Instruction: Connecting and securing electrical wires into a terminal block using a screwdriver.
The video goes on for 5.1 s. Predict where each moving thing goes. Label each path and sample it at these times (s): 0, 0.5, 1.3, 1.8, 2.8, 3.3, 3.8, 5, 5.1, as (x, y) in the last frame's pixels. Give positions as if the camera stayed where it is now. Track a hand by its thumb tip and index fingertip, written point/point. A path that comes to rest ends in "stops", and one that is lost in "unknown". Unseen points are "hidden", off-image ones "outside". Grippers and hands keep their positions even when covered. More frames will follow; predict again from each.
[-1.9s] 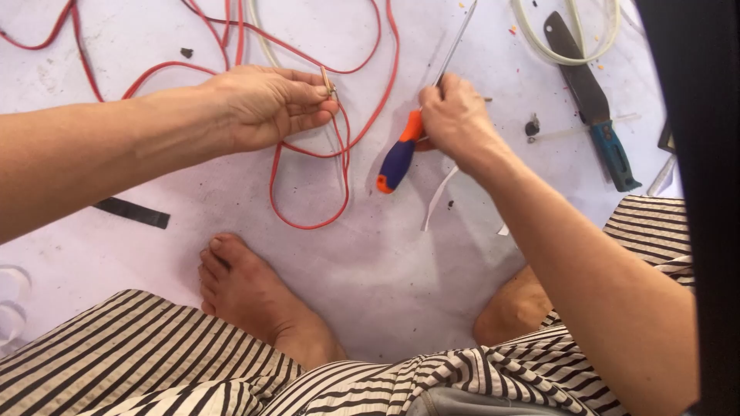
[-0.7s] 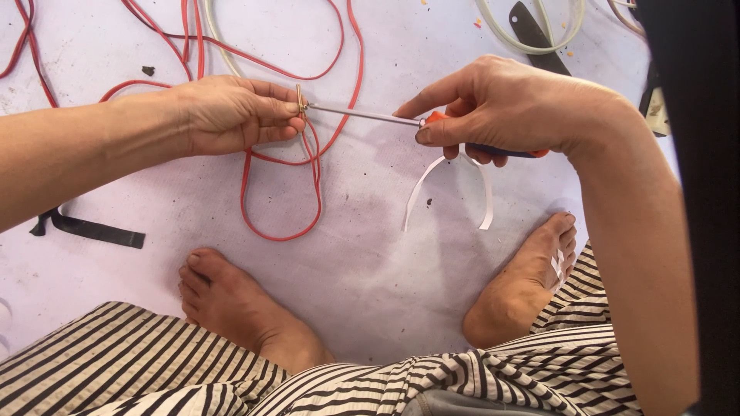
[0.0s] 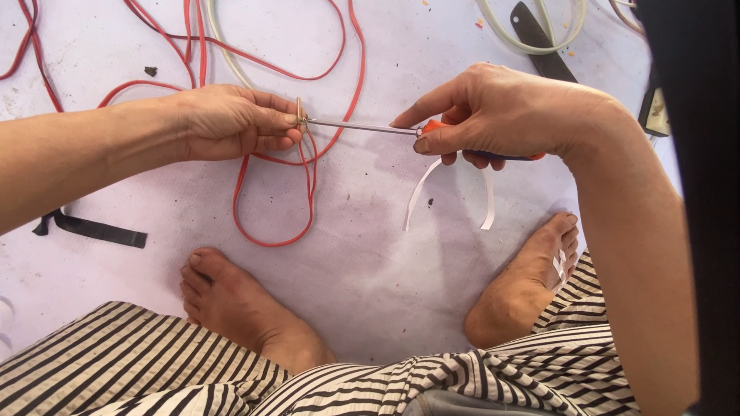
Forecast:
screwdriver with orange and blue handle: (425, 131) (425, 133) (416, 145) (422, 165) (421, 155) (423, 152) (427, 144) (410, 141) (420, 145)
red electrical cable: (243, 172) (240, 174) (233, 183) (232, 187) stops
brass terminal pin: (301, 114) (301, 117) (300, 125) (301, 133) (300, 130) (302, 133) (303, 134) (298, 128) (298, 128)
left hand: (289, 117)/(303, 114) (288, 119)/(302, 116) (289, 129)/(301, 128) (289, 139)/(302, 135) (290, 135)/(302, 131) (293, 138)/(303, 136) (295, 140)/(303, 134) (290, 133)/(299, 130) (289, 132)/(298, 130)
right hand: (419, 152)/(402, 140) (419, 160)/(402, 143) (414, 156)/(395, 147) (415, 145)/(392, 160) (416, 180)/(436, 167) (424, 186)/(437, 147) (429, 166)/(443, 136) (420, 146)/(442, 161) (420, 178)/(437, 141)

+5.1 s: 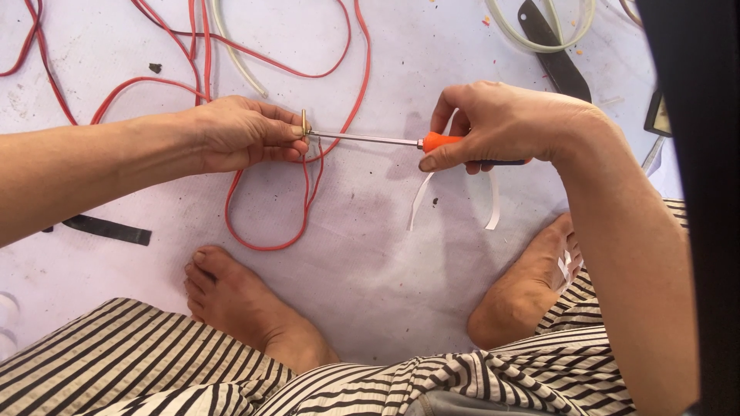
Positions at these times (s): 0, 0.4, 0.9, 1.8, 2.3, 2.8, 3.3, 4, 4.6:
right hand: (427, 177)/(445, 139) (428, 175)/(445, 137) (433, 158)/(451, 145) (425, 145)/(444, 148) (424, 137)/(442, 151) (426, 141)/(446, 144) (425, 134)/(443, 150) (427, 131)/(441, 156) (426, 140)/(437, 160)

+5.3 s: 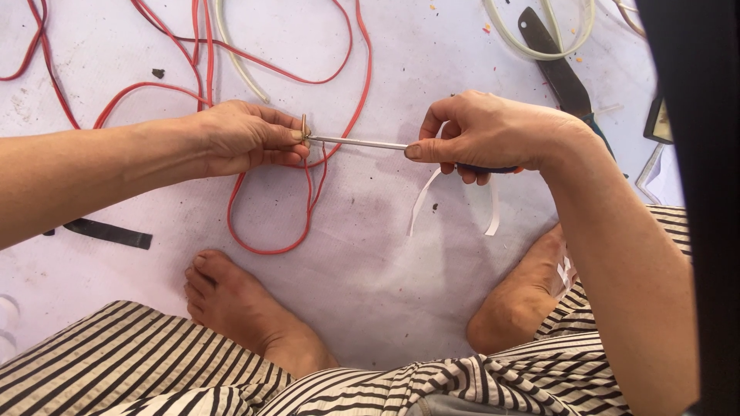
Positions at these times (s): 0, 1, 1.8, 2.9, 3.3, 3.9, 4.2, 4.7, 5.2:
right hand: (413, 158)/(436, 156) (421, 155)/(441, 157) (420, 157)/(429, 162) (418, 152)/(432, 163) (420, 144)/(425, 176) (418, 181)/(434, 162) (422, 141)/(432, 154) (418, 138)/(426, 171) (420, 138)/(430, 181)

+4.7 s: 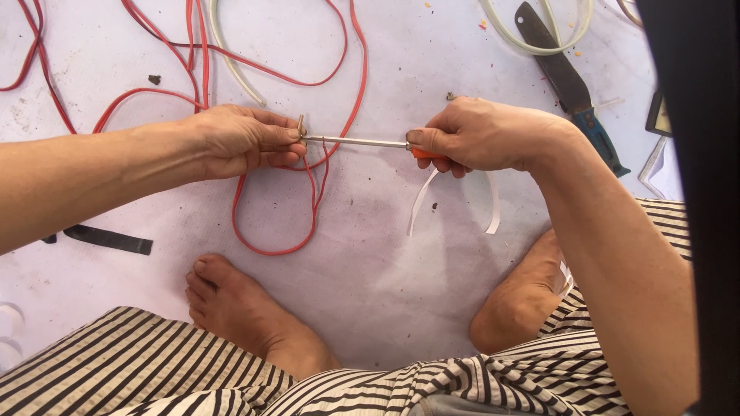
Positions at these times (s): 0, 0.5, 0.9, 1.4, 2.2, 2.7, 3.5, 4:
screwdriver with orange and blue handle: (416, 148) (420, 154) (418, 164) (436, 142) (396, 108) stops
red electrical cable: (239, 187) (240, 188) (242, 189) (253, 179) (268, 174) (273, 165) (275, 173) (270, 169)
brass terminal pin: (301, 128) (303, 130) (304, 134) (308, 113) (349, 86) (347, 97) (341, 100) (315, 78)
left hand: (296, 131)/(298, 129) (297, 135)/(299, 131) (297, 139)/(301, 134) (302, 117)/(305, 112) (340, 96)/(349, 87) (339, 74)/(346, 81) (328, 85)/(331, 91) (330, 83)/(331, 93)
right hand: (417, 138)/(426, 170) (419, 137)/(430, 180) (411, 139)/(428, 188) (427, 118)/(444, 169) (351, 110)/(350, 103) (353, 114)/(352, 113) (356, 120)/(346, 120) (355, 124)/(352, 119)

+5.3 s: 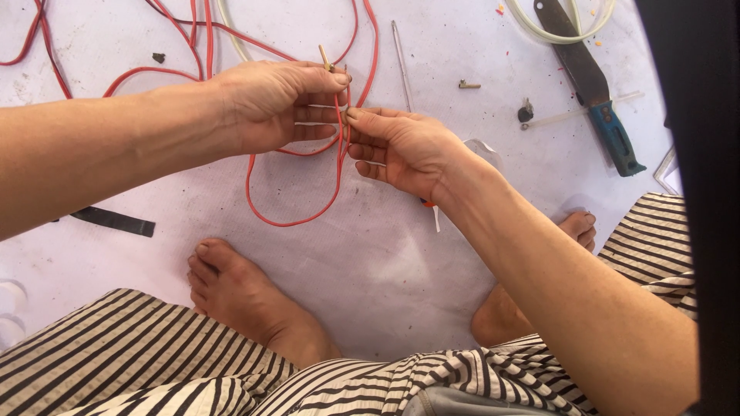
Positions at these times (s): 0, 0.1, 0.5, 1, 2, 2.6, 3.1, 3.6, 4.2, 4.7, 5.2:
red electrical cable: (251, 166) (249, 169) (256, 170) (252, 172) (255, 172) (240, 181) (241, 180) (246, 200) (240, 205) (237, 214) (235, 208)
brass terminal pin: (326, 60) (325, 60) (333, 59) (337, 60) (324, 57) (334, 83) (335, 93) (330, 93) (328, 96) (329, 110) (330, 98)
left hand: (340, 82)/(342, 83) (342, 83)/(342, 84) (343, 87)/(351, 81) (345, 89)/(352, 84) (337, 84)/(346, 76) (349, 108)/(351, 109) (344, 117)/(347, 120) (348, 124)/(349, 117) (355, 129)/(345, 122) (353, 141)/(343, 133) (353, 129)/(338, 124)
right hand: (353, 113)/(342, 118) (351, 114)/(341, 122) (350, 114)/(344, 123) (344, 117)/(342, 122) (347, 113)/(347, 119) (364, 103)/(356, 99) (360, 110)/(359, 108) (363, 113)/(362, 111) (355, 113)/(357, 110) (352, 126)/(353, 124) (349, 116)/(354, 117)

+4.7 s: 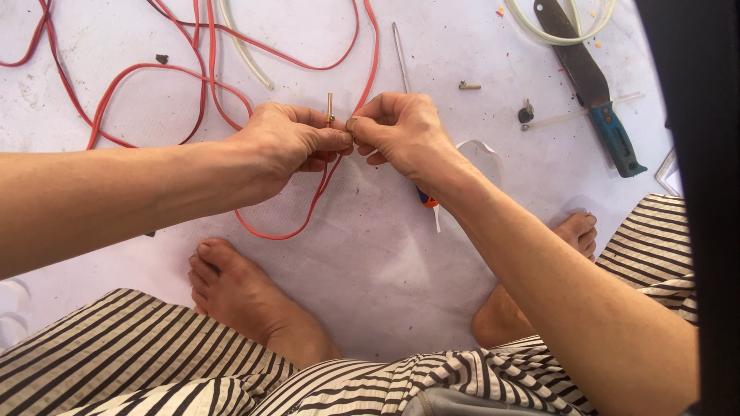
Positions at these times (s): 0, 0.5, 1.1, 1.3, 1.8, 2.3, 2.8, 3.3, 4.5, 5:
red electrical cable: (238, 214) (237, 208) (241, 199) (241, 197) (242, 190) (240, 193) (238, 194) (237, 191) (256, 164) (260, 157)
brass terminal pin: (330, 110) (331, 98) (333, 90) (336, 92) (329, 85) (324, 92) (319, 95) (321, 93) (337, 86) (335, 86)
left hand: (354, 141)/(344, 133) (354, 129)/(338, 124) (357, 121)/(341, 113) (355, 122)/(339, 112) (354, 119)/(345, 112) (351, 122)/(339, 122) (348, 126)/(339, 128) (348, 123)/(341, 128) (318, 103)/(313, 69) (329, 97)/(329, 96)
right hand: (352, 127)/(354, 124) (350, 117)/(354, 117) (366, 100)/(359, 109) (363, 102)/(354, 111) (367, 100)/(357, 111) (365, 114)/(352, 118) (363, 116)/(353, 120) (363, 115)/(349, 117) (360, 115)/(354, 118) (348, 116)/(350, 121)

